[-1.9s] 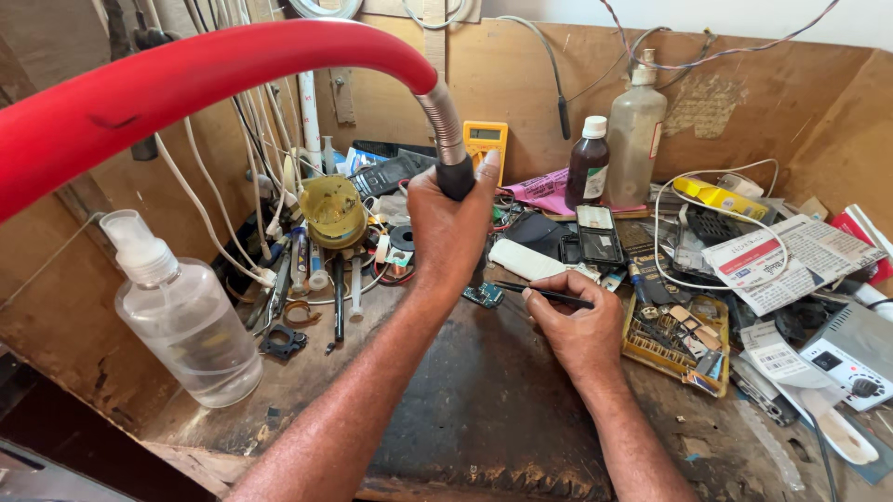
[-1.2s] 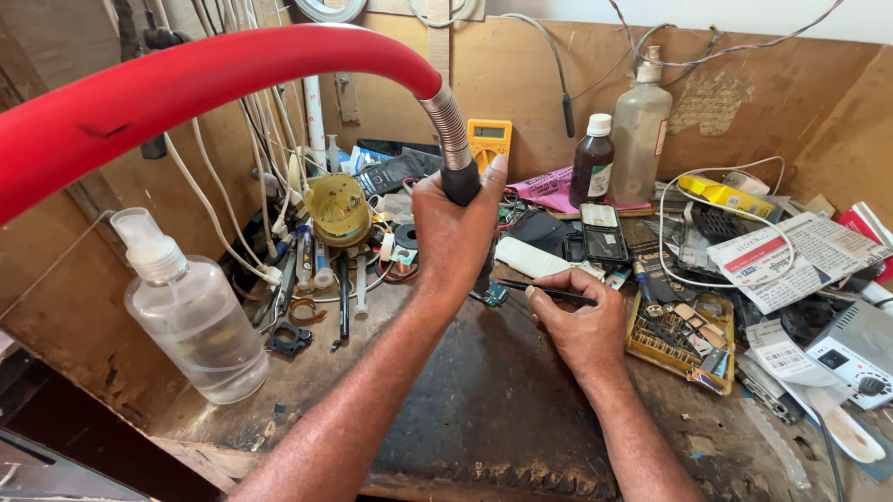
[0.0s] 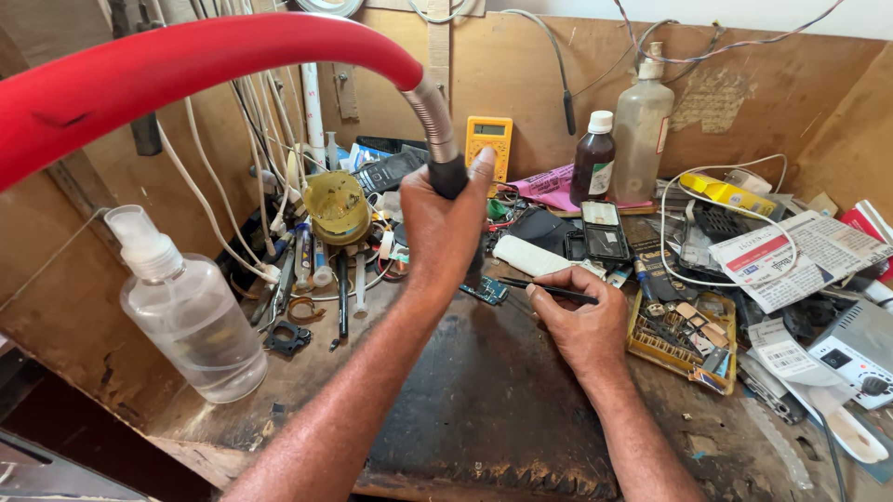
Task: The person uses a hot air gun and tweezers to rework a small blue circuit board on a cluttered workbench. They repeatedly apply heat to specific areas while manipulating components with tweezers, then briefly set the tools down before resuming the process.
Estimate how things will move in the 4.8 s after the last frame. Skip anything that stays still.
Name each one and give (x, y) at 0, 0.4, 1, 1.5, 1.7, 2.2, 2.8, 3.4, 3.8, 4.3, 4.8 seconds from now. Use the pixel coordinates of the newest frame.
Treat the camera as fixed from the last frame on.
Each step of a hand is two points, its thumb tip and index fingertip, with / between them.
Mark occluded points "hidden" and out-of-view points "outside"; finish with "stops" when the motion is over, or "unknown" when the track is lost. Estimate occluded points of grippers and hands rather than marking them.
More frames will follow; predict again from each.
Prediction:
hot air gun with red hose: (448, 177) (446, 172) (467, 165) (468, 162) (470, 170) (471, 177) (462, 175) (472, 178) (473, 178) (463, 177) (447, 175)
left hand: (491, 155)/(485, 196) (488, 151)/(483, 190) (507, 142)/(499, 182) (508, 140)/(499, 180) (509, 151)/(501, 192) (513, 157)/(507, 197) (507, 155)/(500, 196) (514, 158)/(505, 201) (516, 158)/(506, 201) (508, 156)/(501, 200) (491, 153)/(487, 194)

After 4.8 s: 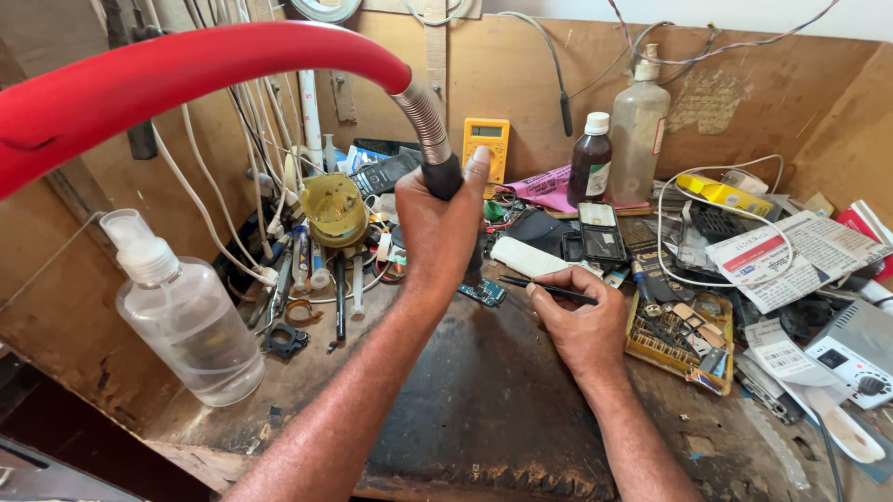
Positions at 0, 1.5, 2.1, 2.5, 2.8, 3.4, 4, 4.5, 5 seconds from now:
hot air gun with red hose: (442, 177) (463, 180) (445, 181) (449, 179) (462, 182) (445, 181) (450, 184) stops
left hand: (486, 155)/(482, 196) (504, 160)/(498, 202) (490, 158)/(486, 199) (493, 157)/(490, 198) (504, 161)/(500, 204) (490, 159)/(486, 198) (490, 160)/(483, 204) (495, 163)/(489, 204) (494, 158)/(489, 198)

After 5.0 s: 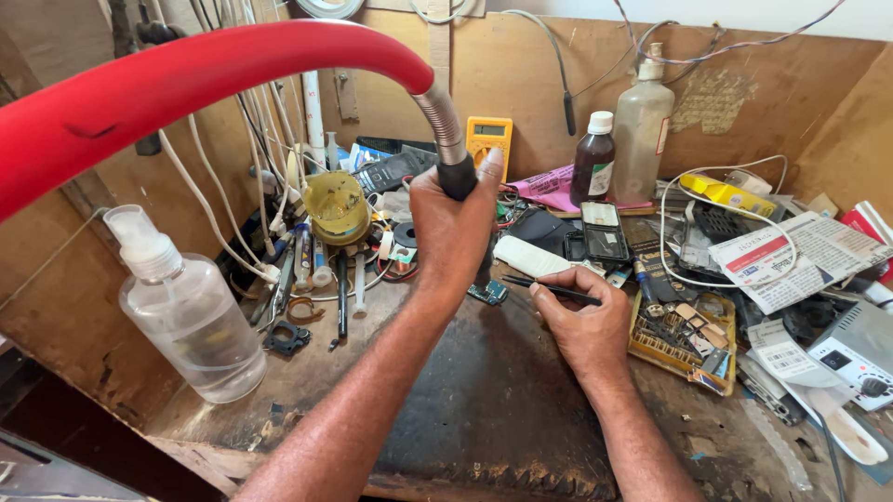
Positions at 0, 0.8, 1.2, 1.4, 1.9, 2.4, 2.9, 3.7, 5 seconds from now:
hot air gun with red hose: (456, 176) (456, 176) (452, 179) (453, 180) (450, 185) (415, 199) (376, 238) (376, 242) (475, 277)
black tweezers: (551, 289) (550, 289) (547, 291) (547, 297) (547, 300) (543, 296) (548, 346) (542, 362) hidden
left hand: (498, 155)/(492, 196) (498, 154)/(492, 196) (496, 156)/(492, 197) (496, 158)/(493, 196) (496, 160)/(492, 200) (463, 164)/(462, 223) (427, 204)/(424, 256) (424, 212)/(415, 264) (508, 300)/(461, 215)
right hand: (537, 287)/(541, 284) (536, 287)/(539, 284) (534, 290)/(537, 287) (533, 296)/(537, 295) (532, 300)/(536, 299) (530, 297)/(537, 292) (539, 348)/(548, 341) (553, 360)/(564, 350) (532, 260)/(498, 303)

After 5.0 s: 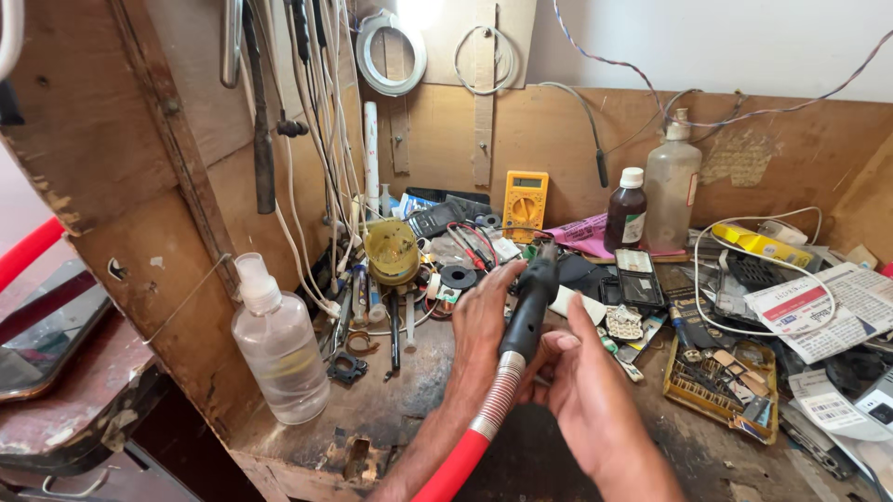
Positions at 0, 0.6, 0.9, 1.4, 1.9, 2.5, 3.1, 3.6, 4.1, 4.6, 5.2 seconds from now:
hot air gun with red hose: (527, 318) (560, 330) (567, 319) (585, 327) (590, 330) (590, 331) (600, 333) (596, 336) (593, 335) (559, 313) (533, 303)
flat dark metal file: hidden hidden hidden hidden hidden hidden (482, 294) (497, 323) (503, 332) (506, 324) (506, 324)
left hand: (558, 339)/(517, 264) (390, 327)/(382, 302) (381, 338)/(369, 314) (367, 328)/(361, 316) (359, 315)/(352, 302) (348, 229)/(359, 208) (469, 304)/(473, 296) (467, 333)/(463, 322) (476, 355)/(474, 337) (549, 411)/(509, 331) (561, 340)/(532, 274)
right hand: (578, 304)/(548, 342) (579, 311)/(548, 323) (585, 306)/(558, 318) (603, 308)/(580, 322) (608, 309)/(582, 322) (606, 311)/(585, 320) (617, 311)/(592, 320) (613, 313)/(588, 322) (610, 313)/(586, 322) (584, 295)/(550, 303) (560, 281)/(541, 286)

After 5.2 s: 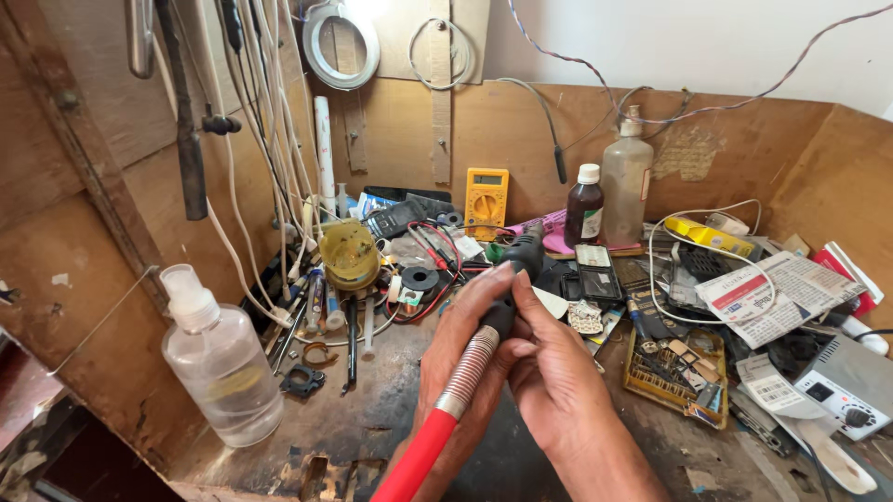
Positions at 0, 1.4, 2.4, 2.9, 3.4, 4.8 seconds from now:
hot air gun with red hose: (502, 307) (429, 217) (459, 249) (463, 234) (462, 233) (466, 223)
black tweezers: hidden (540, 320) (551, 353) (551, 353) (549, 362) (554, 360)
left hand: (532, 346)/(501, 278) (463, 194)/(456, 207) (503, 228)/(488, 252) (503, 211)/(492, 240) (502, 217)/(492, 239) (506, 202)/(492, 233)
right hand: (529, 282)/(510, 288) (543, 328)/(551, 324) (545, 352)/(547, 341) (545, 357)/(547, 344) (546, 363)/(549, 349) (549, 363)/(555, 354)

